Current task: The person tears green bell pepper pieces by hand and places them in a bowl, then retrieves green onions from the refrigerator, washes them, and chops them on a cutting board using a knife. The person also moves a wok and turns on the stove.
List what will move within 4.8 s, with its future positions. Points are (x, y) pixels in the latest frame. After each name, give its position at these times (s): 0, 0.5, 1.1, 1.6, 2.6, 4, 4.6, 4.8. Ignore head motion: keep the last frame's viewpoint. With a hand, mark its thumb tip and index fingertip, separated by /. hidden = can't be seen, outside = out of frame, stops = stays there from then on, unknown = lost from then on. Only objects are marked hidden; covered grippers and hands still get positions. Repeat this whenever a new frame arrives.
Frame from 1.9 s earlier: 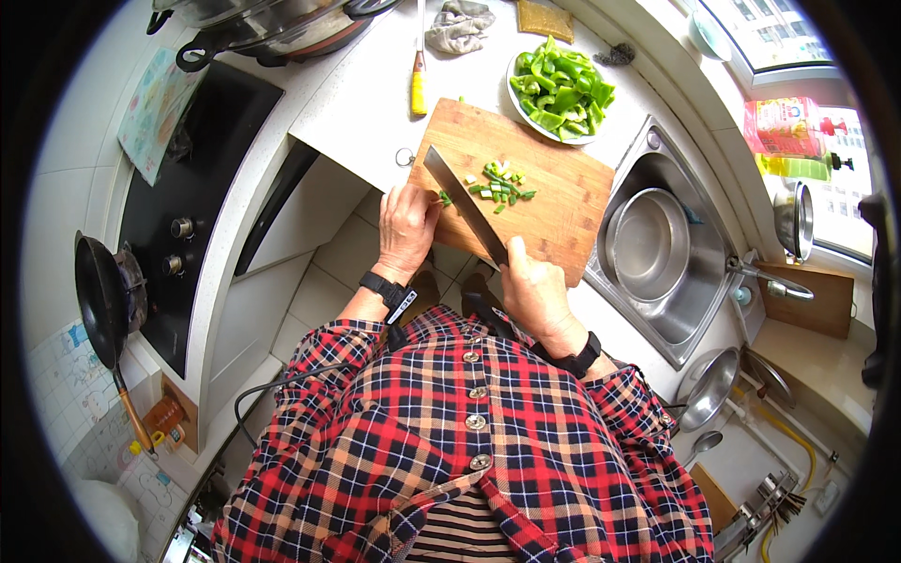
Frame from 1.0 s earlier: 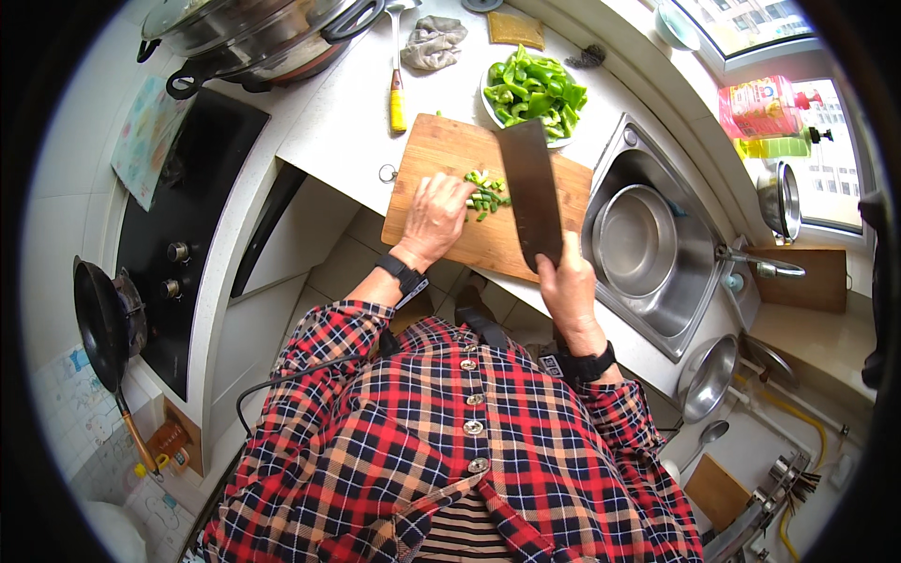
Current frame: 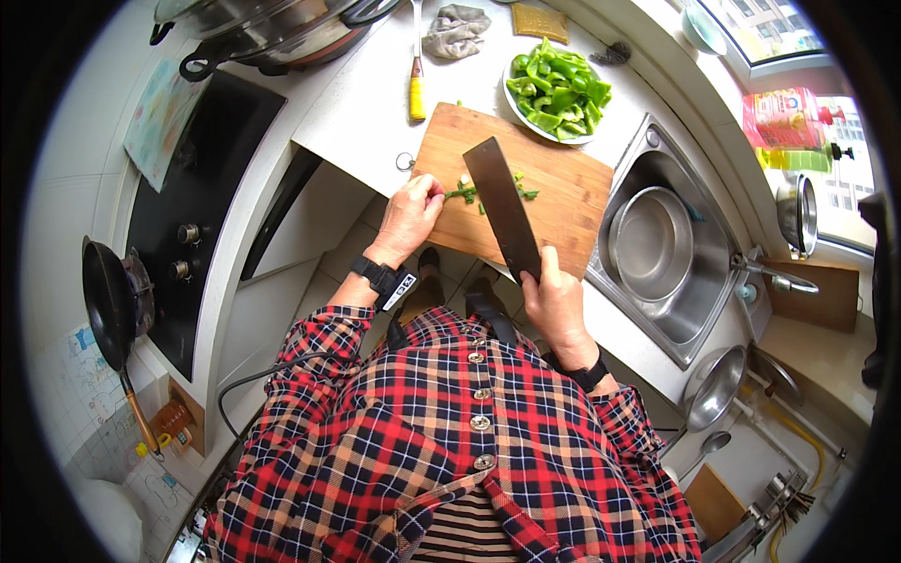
cleaver with wooden handle: (504, 210) (472, 209) (487, 188) (534, 201) (554, 221) (584, 207) (569, 214) (569, 214)
green onion pieces: (466, 191) (506, 187) (506, 187) (493, 190) stops
left hand: (439, 196)/(434, 193) (442, 208)/(443, 198) (443, 220)/(444, 216) (481, 196)/(481, 191) (450, 87)/(446, 89) (475, 210)/(476, 204) (399, 304)/(396, 294) (369, 324)/(365, 315)
right hand: (525, 275)/(538, 257) (513, 271)/(516, 253) (518, 250)/(526, 234) (551, 262)/(564, 251) (564, 283)/(575, 268) (594, 262)/(610, 226) (501, 219)/(492, 200) (467, 237)/(456, 220)

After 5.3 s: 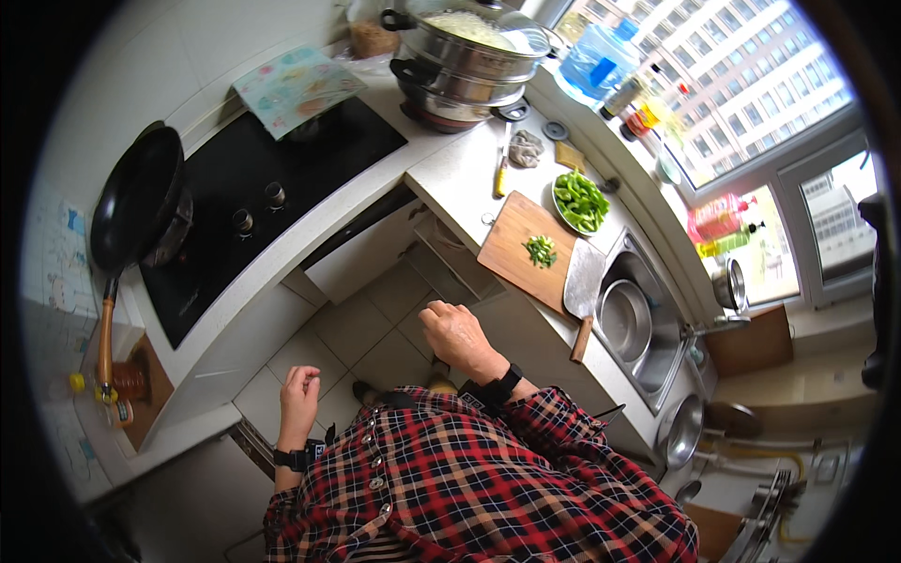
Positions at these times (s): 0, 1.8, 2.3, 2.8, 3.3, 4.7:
cooking oil bottle with yellow cap: (121, 381) (121, 381) (121, 381) (121, 381) (121, 381) (121, 401)

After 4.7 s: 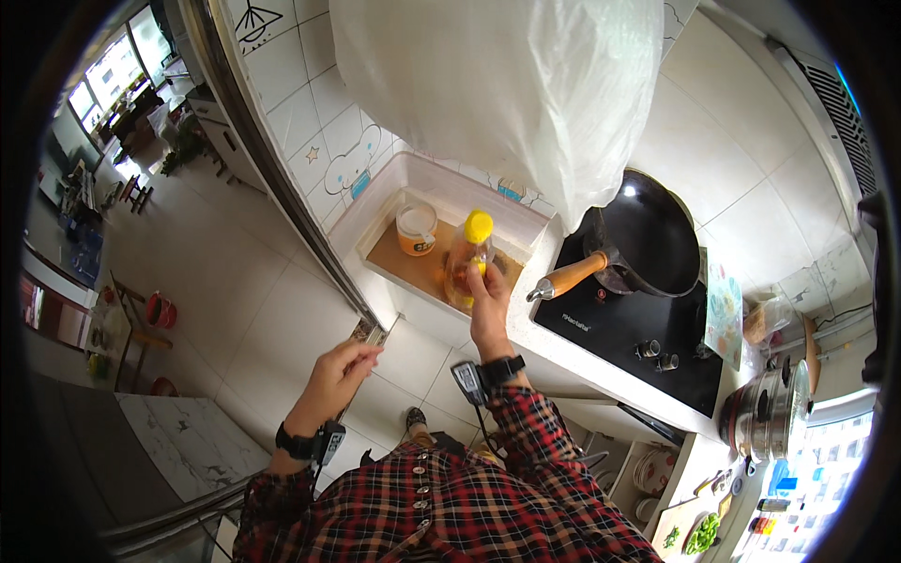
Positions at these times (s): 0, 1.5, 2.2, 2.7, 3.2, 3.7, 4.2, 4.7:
cooking oil bottle with yellow cap: (469, 267) (701, 322) (707, 310) (707, 312) (715, 302) (723, 319) (619, 363) (457, 329)
left hand: (371, 362)/(380, 352) (469, 382)/(471, 347) (475, 382)/(480, 351) (477, 382)/(480, 351) (474, 387)/(474, 356) (471, 390)/(474, 360) (468, 378)/(479, 357) (481, 395)/(504, 375)
right hand: (474, 265)/(465, 263) (707, 283)/(704, 300) (707, 271)/(708, 285) (709, 272)/(712, 291) (728, 263)/(723, 280) (759, 290)/(748, 298) (667, 371)/(648, 368) (474, 354)/(467, 353)

